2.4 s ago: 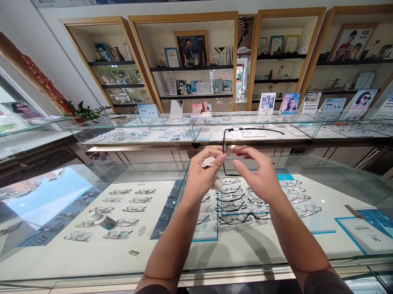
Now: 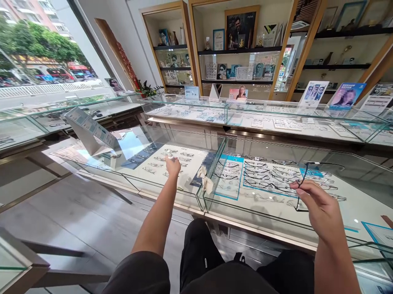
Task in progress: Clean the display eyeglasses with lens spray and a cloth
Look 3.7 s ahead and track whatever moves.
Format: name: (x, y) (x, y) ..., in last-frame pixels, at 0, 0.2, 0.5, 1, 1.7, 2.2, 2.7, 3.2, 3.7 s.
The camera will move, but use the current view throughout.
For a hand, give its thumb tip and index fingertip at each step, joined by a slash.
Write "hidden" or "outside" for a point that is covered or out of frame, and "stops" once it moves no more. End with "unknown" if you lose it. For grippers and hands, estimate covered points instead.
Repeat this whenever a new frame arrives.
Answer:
black thin-framed eyeglasses: (303, 180) (306, 181) (299, 162) (282, 125) (264, 124) (261, 124) (274, 120) (287, 120) (293, 153)
small white spray bottle: (171, 160) (183, 151) (215, 127) (255, 123) (247, 121) (250, 126) (236, 127) (223, 129) (179, 158)
right hand: (298, 190)/(294, 190) (301, 188)/(297, 189) (295, 165)/(291, 169) (278, 131)/(274, 134) (263, 126)/(260, 132) (261, 127)/(255, 131) (272, 119)/(268, 123) (285, 122)/(280, 127) (293, 155)/(289, 161)

